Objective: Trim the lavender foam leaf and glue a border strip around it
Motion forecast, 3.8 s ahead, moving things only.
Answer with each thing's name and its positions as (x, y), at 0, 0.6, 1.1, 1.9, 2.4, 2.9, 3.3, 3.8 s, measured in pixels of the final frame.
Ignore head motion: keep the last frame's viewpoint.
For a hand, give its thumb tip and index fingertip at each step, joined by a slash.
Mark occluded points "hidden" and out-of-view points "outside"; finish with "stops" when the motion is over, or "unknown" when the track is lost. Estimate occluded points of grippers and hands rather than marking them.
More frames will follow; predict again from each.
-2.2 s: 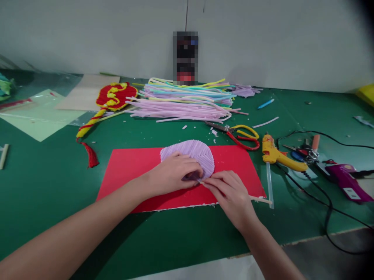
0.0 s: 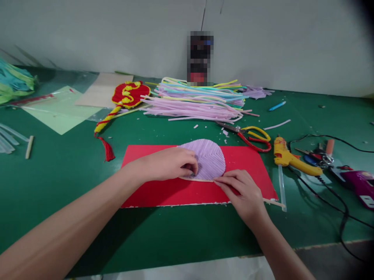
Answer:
left hand: (193, 173)/(195, 178) (189, 174)/(193, 178) (191, 174)/(194, 179) (192, 170)/(194, 174) (193, 180)/(192, 175) (197, 174)/(191, 173) (198, 175)/(190, 172) (202, 174)/(191, 172)

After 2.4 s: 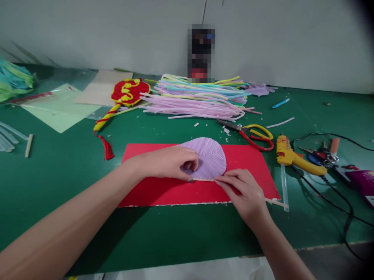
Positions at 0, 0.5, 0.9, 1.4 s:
left hand: (193, 180)/(192, 174) (197, 173)/(191, 172) (199, 174)/(190, 171) (202, 173)/(191, 171)

